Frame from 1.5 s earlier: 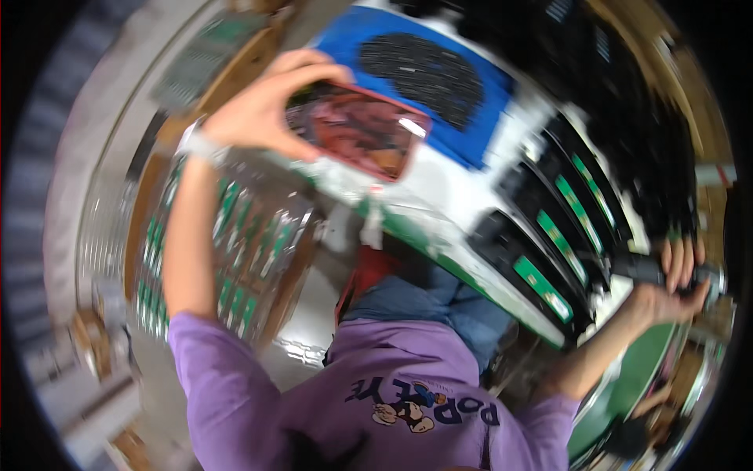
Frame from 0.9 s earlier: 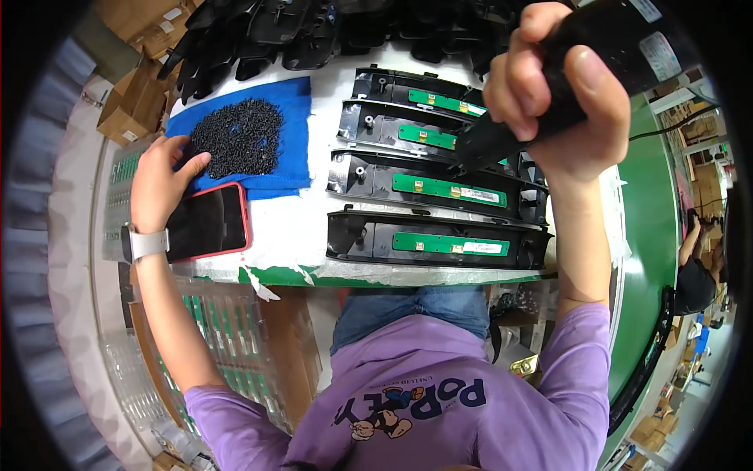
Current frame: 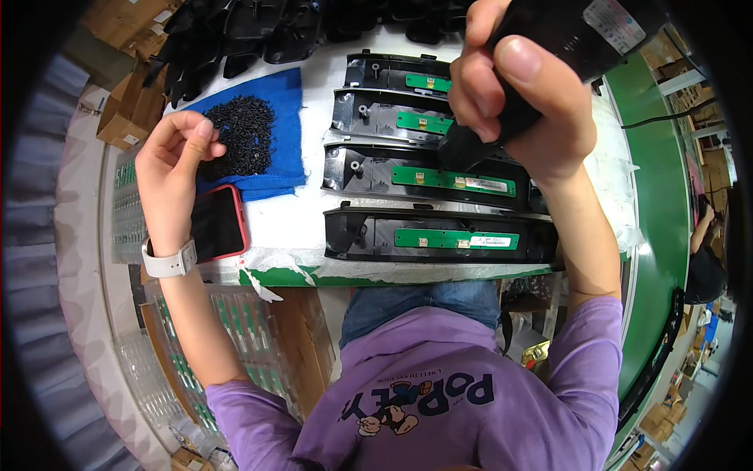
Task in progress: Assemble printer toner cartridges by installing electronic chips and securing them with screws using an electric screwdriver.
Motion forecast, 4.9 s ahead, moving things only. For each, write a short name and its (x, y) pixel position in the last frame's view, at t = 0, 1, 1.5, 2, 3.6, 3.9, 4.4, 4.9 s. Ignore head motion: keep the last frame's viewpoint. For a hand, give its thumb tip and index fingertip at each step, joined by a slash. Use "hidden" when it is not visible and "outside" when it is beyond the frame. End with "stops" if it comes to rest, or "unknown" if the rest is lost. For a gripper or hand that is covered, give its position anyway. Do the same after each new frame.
black electric screwdriver: (541, 65) (613, 91) (595, 102) (613, 112) (489, 38) (454, 36) (574, 66) (556, 77)
left hand: (206, 122)/(210, 126) (381, 100)/(394, 100) (392, 116)/(403, 116) (389, 123)/(401, 116) (369, 110)/(382, 104) (376, 116)/(384, 107) (386, 125)/(393, 118) (397, 150)/(399, 140)

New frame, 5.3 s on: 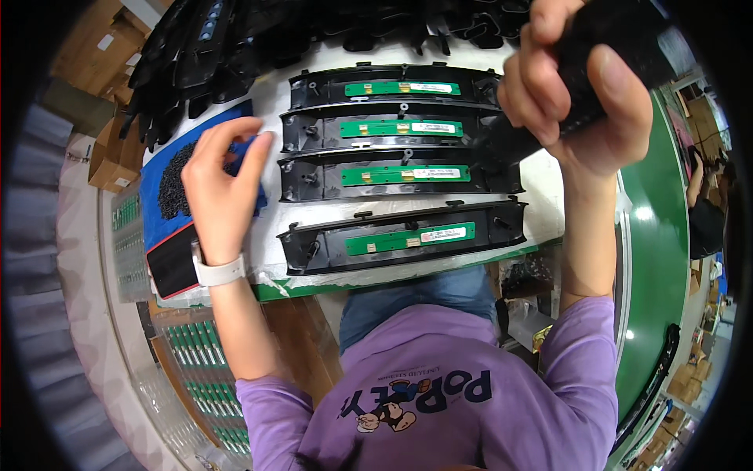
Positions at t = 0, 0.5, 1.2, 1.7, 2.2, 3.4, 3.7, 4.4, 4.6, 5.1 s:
black electric screwdriver: (576, 82) (591, 96) (571, 94) (626, 104) (640, 142) (611, 145) (606, 140) (620, 143) (613, 141) (603, 115)
black housing with green circuit board: (404, 238) (404, 238) (404, 238) (404, 238) (404, 238) (404, 238) (413, 229) (428, 158) stops
black housing with green circuit board: (402, 174) (402, 174) (402, 174) (402, 174) (402, 77) (397, 65) stops
left hand: (268, 137)/(256, 127) (334, 181)/(330, 160) (345, 197)/(336, 166) (349, 201)/(343, 164) (354, 107)/(339, 80) (388, 267)/(390, 219) (382, 266)/(391, 237) (359, 161)/(362, 132) (193, 175)/(185, 177) (205, 142)/(204, 139)
right hand: (645, 77)/(569, 23) (605, 91)/(547, 55) (531, 88)/(532, 77) (650, 114)/(603, 69) (704, 168)/(684, 123) (692, 162)/(670, 135) (690, 151)/(669, 124) (689, 156)/(668, 113) (688, 152)/(662, 105) (664, 113)/(627, 70)

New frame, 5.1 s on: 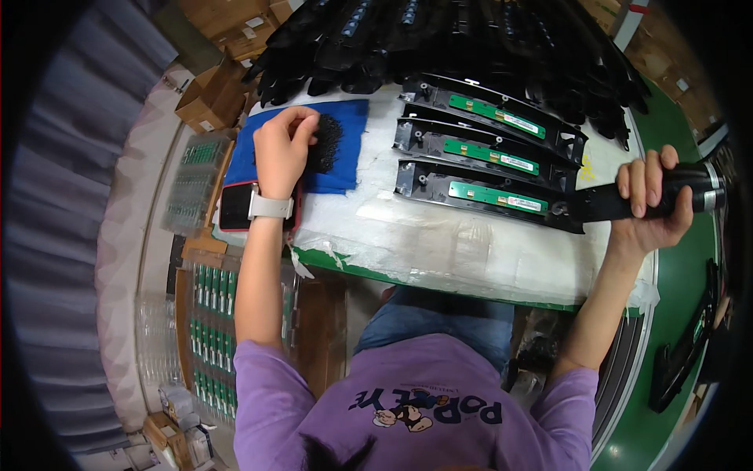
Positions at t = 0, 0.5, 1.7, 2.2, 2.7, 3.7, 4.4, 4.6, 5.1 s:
black electric screwdriver: (641, 194) (653, 115) (631, 146) (618, 136) (587, 129) (628, 173) (633, 140) (653, 151) (644, 176)
left hand: (317, 119)/(317, 117) (492, 119)/(504, 127) (510, 185)/(499, 171) (483, 221)/(473, 213) (479, 216)/(469, 212) (483, 155)/(505, 163) (450, 147)/(458, 160) (453, 148)/(459, 162) (489, 184)/(494, 181)
right hand: (692, 199)/(667, 157) (705, 114)/(652, 44) (665, 128)/(629, 97) (602, 136)/(576, 103) (543, 116)/(549, 121) (646, 180)/(592, 136) (642, 123)/(616, 129) (662, 139)/(635, 134) (692, 162)/(663, 122)

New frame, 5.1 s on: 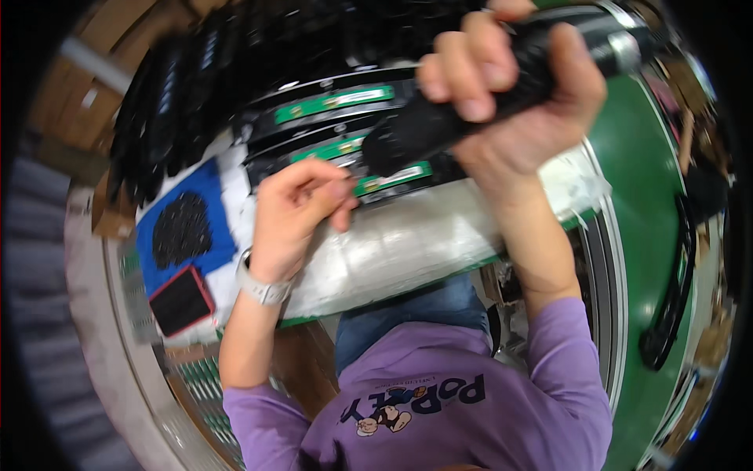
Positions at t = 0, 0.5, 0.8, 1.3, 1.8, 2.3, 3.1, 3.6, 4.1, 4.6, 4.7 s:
black electric screwdriver: (506, 88) (446, 73) (439, 55) (361, 71) (329, 87) (430, 78) (440, 76) (298, 110) (257, 133) (416, 83) (442, 72)
left hand: (344, 186)/(349, 179) (312, 154)/(334, 168) (312, 149)/(340, 166) (270, 149)/(270, 141) (271, 145)/(290, 144) (301, 148)/(305, 151) (327, 169)/(332, 183) (229, 143)/(238, 127) (223, 131)/(249, 136) (282, 135)/(295, 133) (291, 142)/(304, 148)
right hand: (575, 33)/(500, 2) (545, 7)/outside outside (324, 63)/(302, 60) (276, 103)/(298, 103) (514, 17)/outside outside (240, 117)/(253, 96) (212, 186)/(229, 171) (528, 5)/outside (563, 9)/outside

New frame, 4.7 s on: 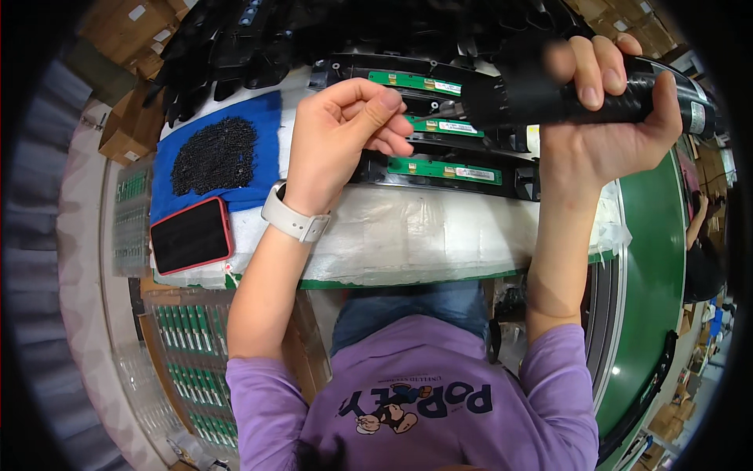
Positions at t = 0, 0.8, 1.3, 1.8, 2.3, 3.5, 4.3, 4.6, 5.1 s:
black electric screwdriver: (576, 97) (504, 52) outside (617, 136) (594, 122) (616, 133) (601, 189) stops
black housing with green circuit board: (416, 82) (416, 82) (416, 82) (416, 82) (416, 82) (416, 82) (421, 86) (433, 118) (493, 177)
black housing with green circuit board: (431, 126) (431, 126) (431, 126) (431, 126) (431, 126) (431, 126) (431, 126) (407, 161) (450, 184)
black housing with green circuit board: hidden hidden hidden hidden hidden hidden hidden (446, 111) (522, 189)
left hand: (397, 96)/(402, 107) (356, 103)/(356, 114) (345, 89)/(332, 108) (442, 203)/(442, 156) (420, 203)/(433, 174) (427, 202)/(435, 179) (448, 206)/(465, 198) (439, 216)/(424, 189) (473, 258)/(467, 206)
right hand: (673, 99)/(633, 52) outside outside (680, 110)/(655, 76) (624, 99)/(574, 79) (587, 134)/(581, 118) (466, 103)/(485, 88) (474, 169)/(463, 120) (487, 275)/(528, 198)

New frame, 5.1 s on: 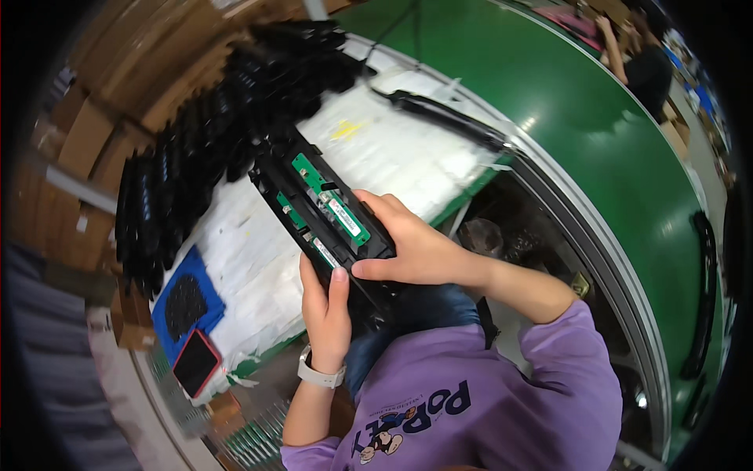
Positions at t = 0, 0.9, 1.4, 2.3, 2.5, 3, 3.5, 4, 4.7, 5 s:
black housing with green circuit board: (329, 200) (662, 194) hidden hidden hidden hidden hidden hidden hidden hidden
black housing with green circuit board: (304, 230) (630, 160) hidden hidden hidden hidden hidden hidden hidden hidden
black housing with blue buttons: hidden hidden (161, 180) (162, 154) (155, 151) (124, 175) (272, 215) (299, 238) (292, 215) (292, 215)
black housing with blue buttons: hidden hidden hidden hidden hidden (155, 148) (310, 235) (332, 245) (307, 242) (299, 238)
left hand: (337, 268)/(318, 236) (531, 193)/(530, 181) (227, 160)/(221, 151) (178, 159)/(165, 146) (173, 153)/(159, 136) (149, 196)/(136, 186) (260, 305)/(260, 297) (275, 299)/(268, 286) (298, 268)/(272, 228) (300, 262)/(272, 230)
right hand: (360, 272)/(356, 193) (661, 168)/(677, 164) outside/(579, 450) (586, 432)/(601, 436) (587, 432)/(599, 430) (540, 412)/(559, 399) (359, 204)/(325, 189) (392, 224)/(369, 213) (343, 233)/(324, 221) (196, 149)/(183, 121)

